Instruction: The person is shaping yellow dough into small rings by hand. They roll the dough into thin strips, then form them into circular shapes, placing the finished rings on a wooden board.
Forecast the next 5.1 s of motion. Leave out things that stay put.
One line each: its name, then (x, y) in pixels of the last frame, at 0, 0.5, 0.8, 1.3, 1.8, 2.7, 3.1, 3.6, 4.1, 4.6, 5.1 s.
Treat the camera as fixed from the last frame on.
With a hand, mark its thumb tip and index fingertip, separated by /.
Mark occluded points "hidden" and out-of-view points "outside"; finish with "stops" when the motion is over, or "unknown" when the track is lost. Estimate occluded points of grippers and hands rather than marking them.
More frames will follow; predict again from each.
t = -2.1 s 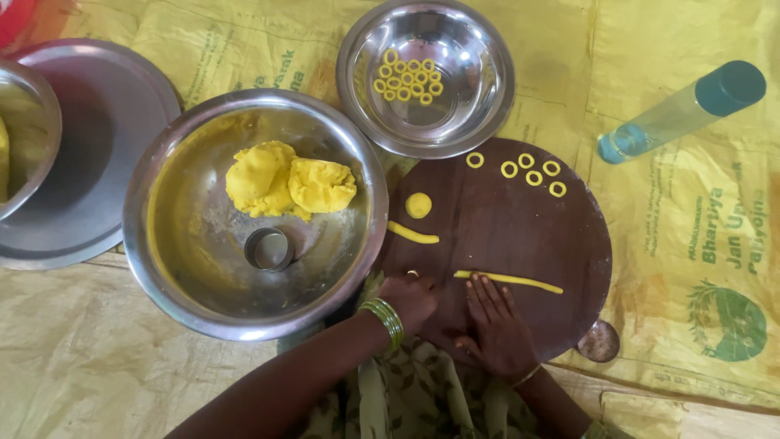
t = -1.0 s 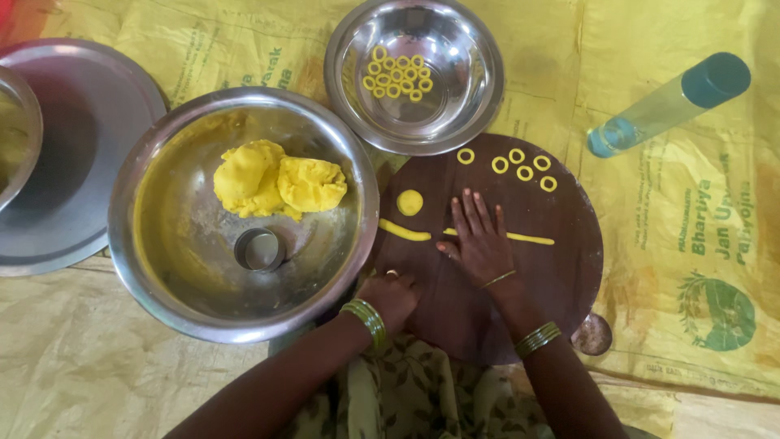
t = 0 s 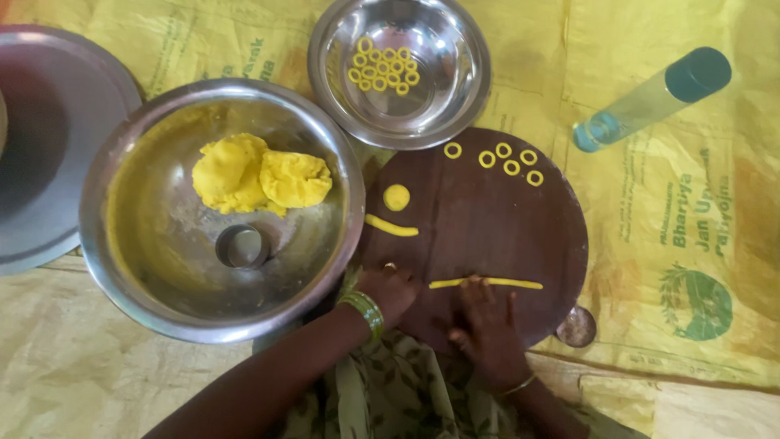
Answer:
long thin yellow dough strip: (485, 280) (493, 279) (483, 285) (472, 250) (476, 283) (478, 292) (480, 286) (474, 265) (469, 268) (468, 291) (463, 290)
left hand: (401, 298)/(408, 288) (440, 274)/(438, 268) (417, 276)/(420, 264) (400, 282)/(405, 268) (410, 279)/(416, 267) (416, 282)/(426, 265) (412, 284)/(416, 274) (406, 282)/(414, 265) (401, 285)/(409, 269) (397, 288)/(404, 274) (391, 291)/(398, 278)
right hand: (448, 327)/(470, 279) (532, 291)/(537, 276) (528, 300)/(531, 282) (489, 248)/(518, 215) (480, 327)/(511, 284) (522, 305)/(525, 284) (531, 305)/(533, 288) (502, 298)/(532, 261) (499, 297)/(527, 262) (492, 336)/(521, 296) (481, 335)/(505, 293)

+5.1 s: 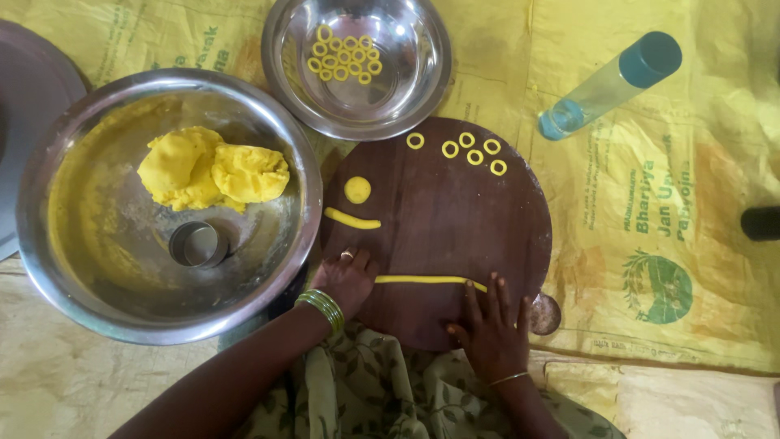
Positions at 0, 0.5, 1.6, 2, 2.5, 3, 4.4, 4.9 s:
long thin yellow dough strip: (430, 279) (467, 282) (450, 277) (443, 268) (450, 244) (437, 257) (442, 233) (446, 265)
left hand: (359, 283)/(365, 269) (401, 285)/(403, 277) (387, 276)/(389, 265) (374, 278)/(378, 264) (369, 282)/(372, 268) (367, 289)/(373, 269) (345, 298)/(370, 266) (351, 273)/(357, 245)
right hand: (449, 323)/(472, 281) (485, 320)/(516, 277) (492, 285)/(497, 275) (456, 303)/(480, 268) (432, 263)/(453, 213) (420, 287)/(435, 235) (404, 258)/(418, 206) (401, 302)/(409, 247)

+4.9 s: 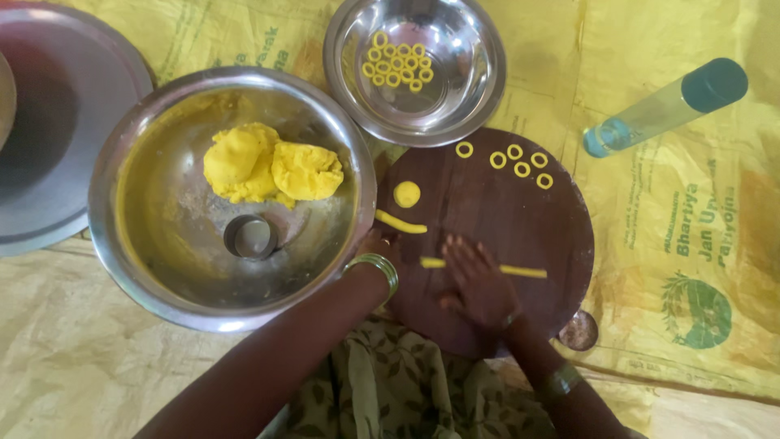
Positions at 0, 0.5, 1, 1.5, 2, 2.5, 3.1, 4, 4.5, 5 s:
long thin yellow dough strip: (484, 267) (481, 277) (477, 283) (476, 285) (477, 270) (477, 277) (479, 284) (475, 276) (472, 267) (465, 263)
left hand: (386, 269)/(392, 242) (379, 285)/(393, 259) (384, 274)/(393, 244) (383, 280)/(391, 254) (379, 288)/(392, 260) (387, 272)/(400, 239) (376, 284)/(388, 260) (387, 257)/(401, 234) (393, 244)/(390, 239) (399, 247)/(399, 238)
right hand: (436, 301)/(447, 247) (434, 338)/(436, 281) (432, 357)/(430, 294) (421, 354)/(418, 292) (421, 340)/(416, 284) (427, 335)/(420, 283) (425, 345)/(420, 287) (432, 323)/(427, 275) (422, 321)/(420, 269) (398, 317)/(404, 266)

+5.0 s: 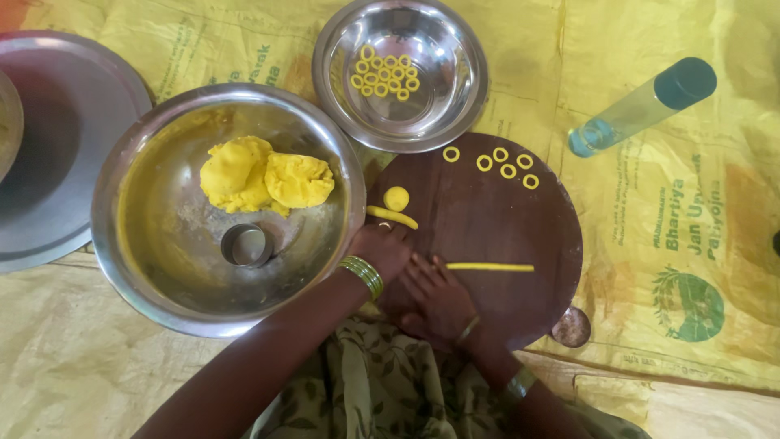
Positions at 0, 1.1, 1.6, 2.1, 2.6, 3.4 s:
long thin yellow dough strip: (464, 266) (466, 281) (466, 275) (468, 282) (478, 286) (475, 292)
left hand: (400, 251)/(399, 243) (404, 264)/(401, 261) (396, 261)/(393, 257) (408, 274)/(408, 271) (473, 295)/(468, 289) (457, 284)/(456, 277)
right hand: (401, 320)/(405, 270) (431, 318)/(429, 266) (441, 328)/(452, 273) (486, 298)/(486, 278) (487, 293)/(492, 284) (477, 304)/(481, 289)

